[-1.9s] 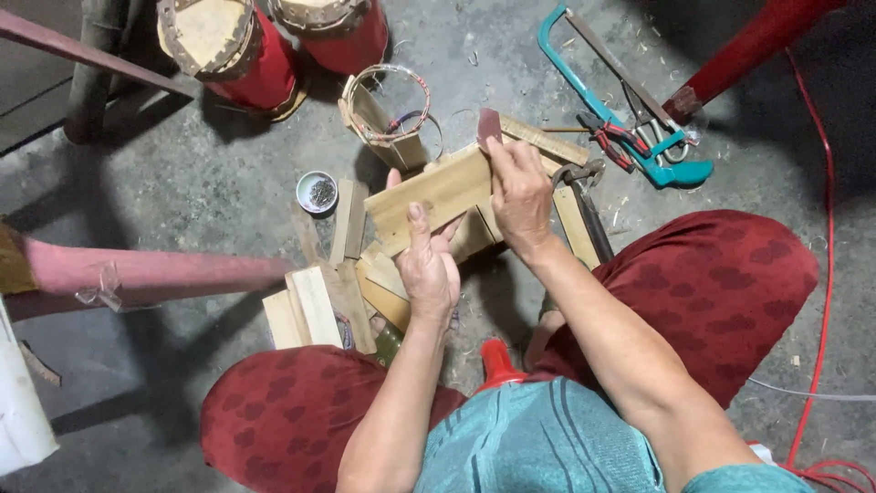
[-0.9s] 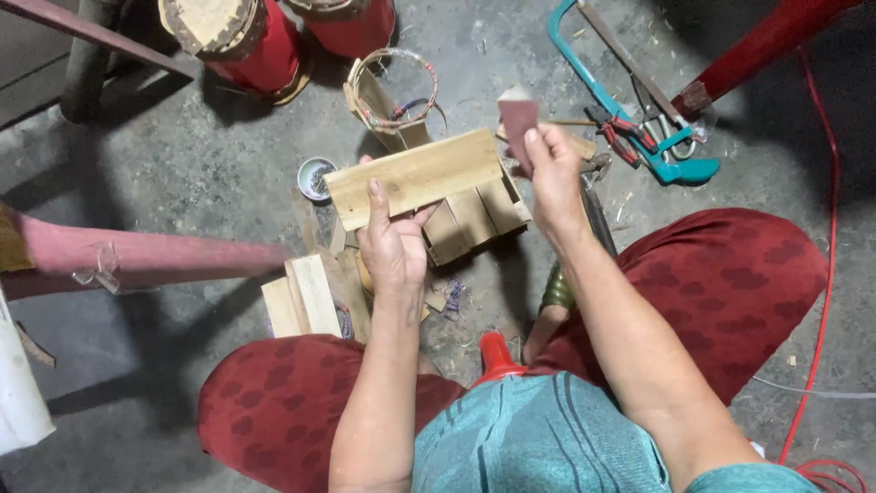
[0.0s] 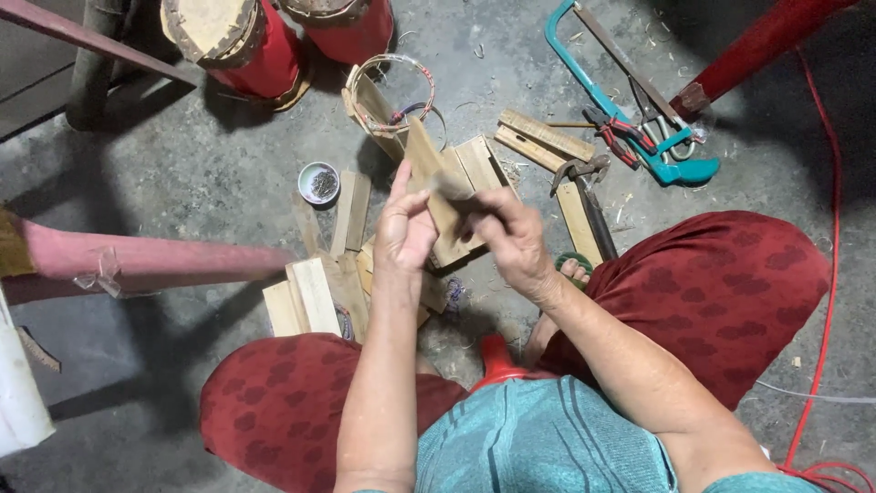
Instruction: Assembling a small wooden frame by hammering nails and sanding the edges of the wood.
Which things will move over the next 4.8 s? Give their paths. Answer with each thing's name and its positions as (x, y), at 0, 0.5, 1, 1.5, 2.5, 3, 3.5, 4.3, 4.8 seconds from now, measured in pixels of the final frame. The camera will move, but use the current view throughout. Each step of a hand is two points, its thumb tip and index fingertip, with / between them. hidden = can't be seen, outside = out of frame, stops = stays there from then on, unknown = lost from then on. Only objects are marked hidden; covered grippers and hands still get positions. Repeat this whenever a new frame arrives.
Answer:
maroon folded sandpaper: (456, 190) (467, 161) (462, 133) (484, 130) (458, 169) (726, 63) (589, 117) (596, 126) (618, 105)
wide light wooden slat: (434, 181) (436, 199) (472, 220) (483, 205) (472, 197) (464, 185) (503, 115) (503, 115) hidden
narrow wooden slat with saw marks: (547, 134) (547, 134) (547, 134) (547, 134) (547, 134) (547, 134) (561, 106) (581, 66) (577, 80)
left hand: (426, 194)/(402, 159) (408, 166)/(438, 173) (436, 193)/(468, 200) (443, 191)/(469, 208) (439, 192)/(456, 193) (448, 227)/(426, 199) (508, 150)/(505, 125) (504, 147)/(502, 125) (501, 177)/(476, 138)
right hand: (473, 217)/(461, 207) (482, 191)/(468, 172) (465, 164)/(459, 153) (480, 166)/(471, 157) (464, 192)/(458, 181) (720, 99)/(743, 65) (614, 140)/(602, 115) (620, 148)/(607, 119) (627, 126)/(624, 113)

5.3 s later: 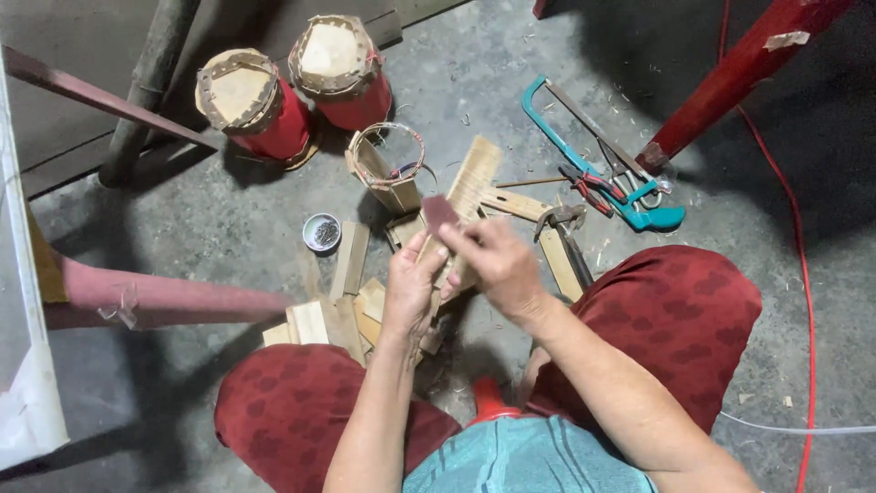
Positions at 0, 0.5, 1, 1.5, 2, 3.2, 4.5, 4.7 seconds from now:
maroon folded sandpaper: (438, 215) (425, 224) (426, 204) (507, 140) (485, 157) (508, 146) (462, 161) (463, 167)
narrow wooden slat with saw marks: (461, 200) (422, 209) (419, 184) (417, 202) (438, 225) (426, 220) (441, 250) (432, 245)
left hand: (445, 249)/(443, 225) (432, 259)/(428, 230) (429, 252)/(422, 221) (423, 258)/(443, 218) (452, 259)/(448, 245) (431, 267)/(427, 249) (470, 297)/(455, 240) (462, 286)/(445, 235)
right hand: (468, 234)/(442, 222) (447, 238)/(428, 226) (454, 217)/(430, 207) (516, 162)/(513, 160) (499, 171)/(500, 165) (519, 165)/(517, 150) (481, 185)/(469, 176) (483, 192)/(465, 186)

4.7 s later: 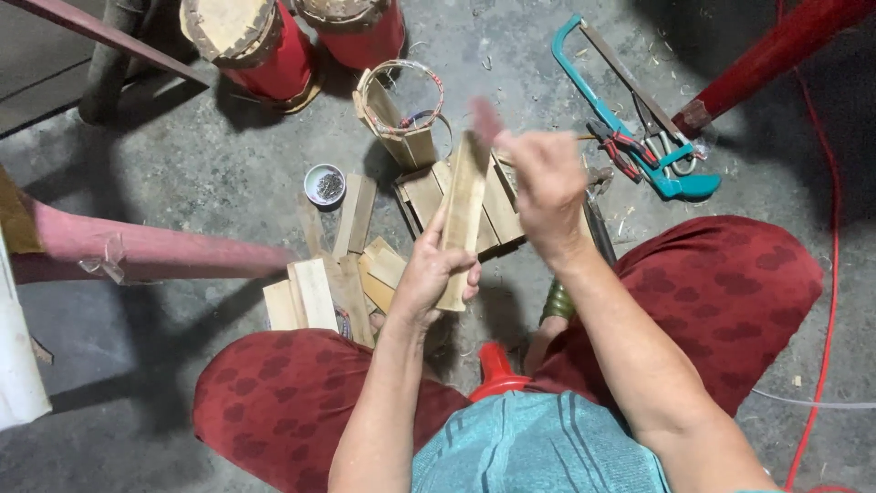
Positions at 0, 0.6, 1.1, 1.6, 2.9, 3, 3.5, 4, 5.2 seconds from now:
maroon folded sandpaper: (486, 120) (442, 187) (491, 113) (484, 141) (466, 138) (433, 182) (505, 106) (512, 104) (552, 81)
narrow wooden slat with saw marks: (463, 220) (460, 209) (477, 221) (480, 186) (463, 183) (455, 166) (482, 190) (485, 197) (470, 184)
left hand: (473, 257)/(456, 197) (467, 252)/(452, 198) (482, 259)/(468, 198) (484, 238)/(438, 170) (456, 231)/(448, 195) (450, 227)/(440, 192) (470, 238)/(463, 196) (470, 236)/(466, 199) (450, 228)/(449, 198)
right hand: (507, 152)/(487, 144) (463, 205)/(451, 197) (497, 147)/(483, 140) (506, 155)/(507, 136) (470, 175)/(460, 165) (455, 198)/(444, 188) (504, 143)/(492, 135) (509, 143)/(492, 137) (550, 112)/(538, 98)

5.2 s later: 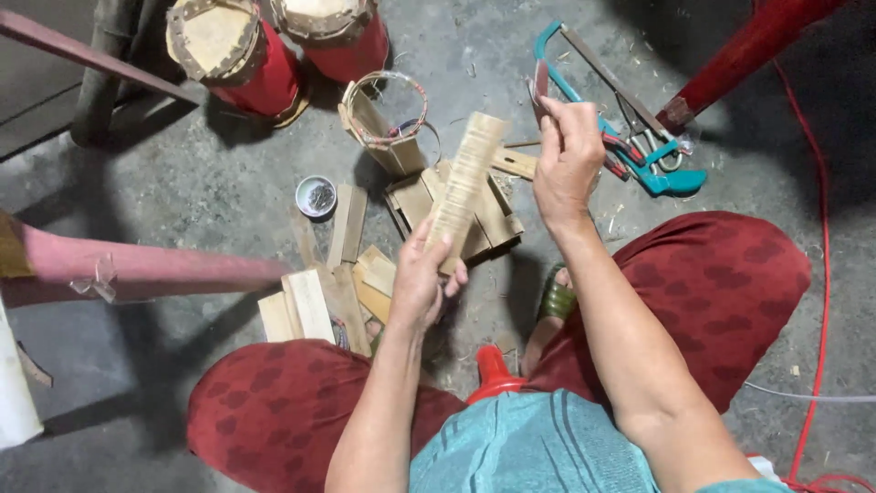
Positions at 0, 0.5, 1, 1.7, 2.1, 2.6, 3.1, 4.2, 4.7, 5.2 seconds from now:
maroon folded sandpaper: (539, 88) (482, 130) (490, 117) (501, 106) (521, 113) (503, 103) (499, 110) (475, 144) (502, 103) (552, 36)
narrow wooden slat with saw marks: (464, 190) (463, 193) (467, 202) (473, 202) (460, 172) (461, 184) (470, 205) (463, 197) (457, 182) (427, 190)
left hand: (446, 234)/(443, 205) (435, 218)/(448, 203) (436, 232)/(444, 214) (437, 232)/(447, 212) (463, 232)/(422, 190) (448, 225)/(436, 211) (448, 237)/(438, 214) (457, 258)/(440, 212) (440, 248)/(432, 201) (424, 240)/(409, 228)
right hand: (539, 118)/(527, 105) (495, 160)/(482, 154) (487, 150)/(475, 150) (504, 139)/(492, 131) (535, 130)/(529, 117) (513, 133)/(497, 123) (494, 138)/(480, 137) (478, 169)/(462, 164) (517, 115)/(503, 106) (570, 55)/(568, 36)

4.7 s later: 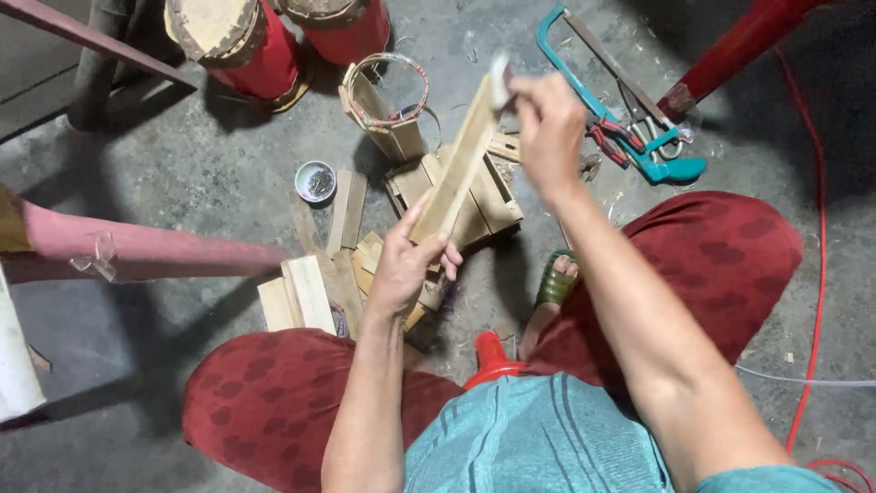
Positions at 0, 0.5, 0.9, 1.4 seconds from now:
maroon folded sandpaper: (502, 82) (556, 13) (559, 141) (516, 135)
narrow wooden slat with saw marks: (457, 164) (428, 175) (436, 209) (439, 207)
left hand: (440, 232)/(432, 184) (425, 225)/(411, 213) (433, 249)/(421, 241) (438, 249)/(420, 237)
right hand: (518, 95)/(503, 86) (575, 33)/(573, 13) (571, 143)/(570, 135) (468, 214)/(440, 172)

